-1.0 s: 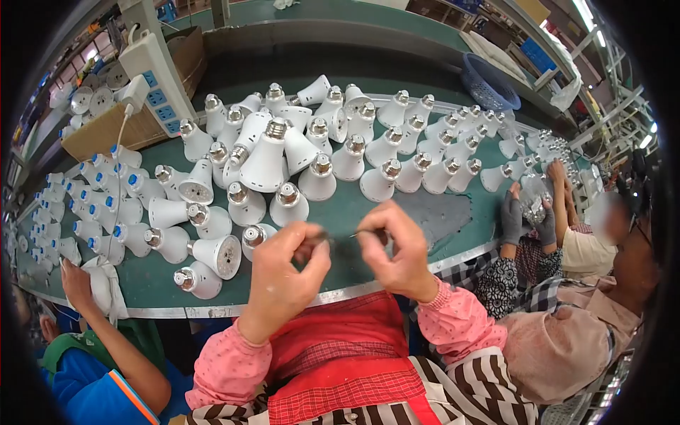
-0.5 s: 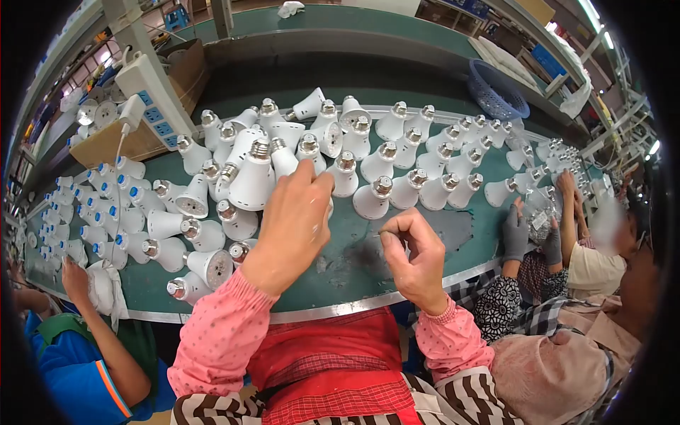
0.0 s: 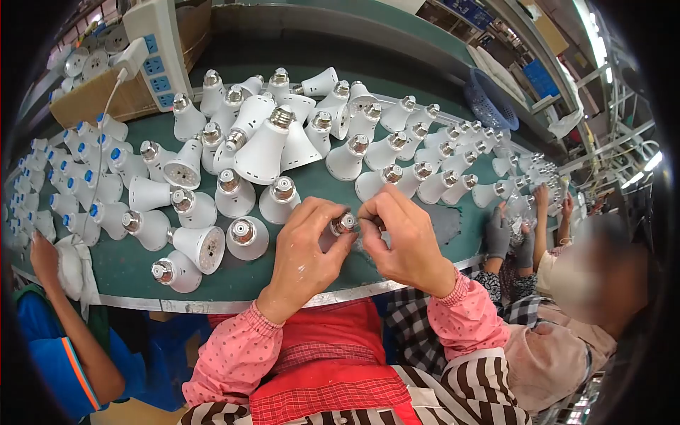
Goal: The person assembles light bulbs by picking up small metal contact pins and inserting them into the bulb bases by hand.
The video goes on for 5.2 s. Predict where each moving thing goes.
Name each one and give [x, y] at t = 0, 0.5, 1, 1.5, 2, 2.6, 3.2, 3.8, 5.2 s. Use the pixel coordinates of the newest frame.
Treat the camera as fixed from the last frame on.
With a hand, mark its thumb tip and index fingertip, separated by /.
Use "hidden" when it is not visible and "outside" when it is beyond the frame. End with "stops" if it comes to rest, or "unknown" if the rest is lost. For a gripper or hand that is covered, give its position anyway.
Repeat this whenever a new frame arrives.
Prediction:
small metal contact pin: [357, 221] [351, 224] [345, 227] [339, 230] [342, 228] [354, 216] [349, 216] [344, 216] hidden
left hand: [350, 236]/[343, 215] [347, 236]/[340, 217] [346, 235]/[338, 211] [326, 228]/[338, 219] [333, 234]/[339, 219] [341, 242]/[337, 209] [341, 242]/[336, 212] [341, 243]/[335, 211] [344, 234]/[341, 205]
right hand: [364, 225]/[369, 217] [363, 228]/[360, 218] [359, 225]/[360, 215] [348, 230]/[350, 225] [348, 231]/[351, 225] [359, 220]/[359, 214] [356, 232]/[351, 221] [347, 216]/[350, 213] [392, 193]/[387, 198]

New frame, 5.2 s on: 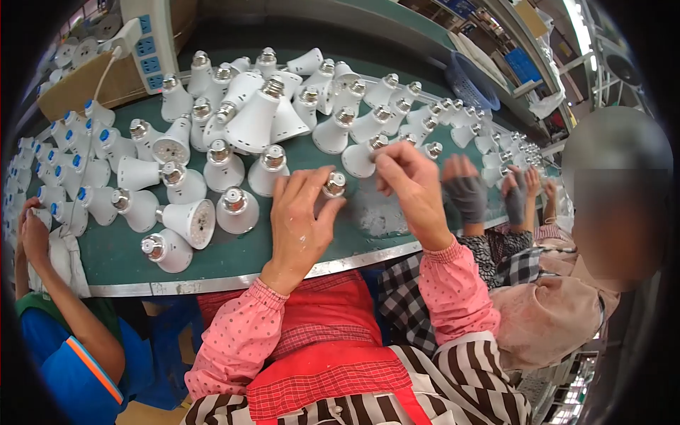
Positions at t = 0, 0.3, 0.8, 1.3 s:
left hand: [335, 201]/[331, 171] [331, 202]/[327, 166] [317, 218]/[317, 185] [307, 221]/[306, 191]
right hand: [380, 157]/[375, 162] [407, 208]/[408, 200] [408, 200]/[410, 196] [402, 180]/[394, 174]

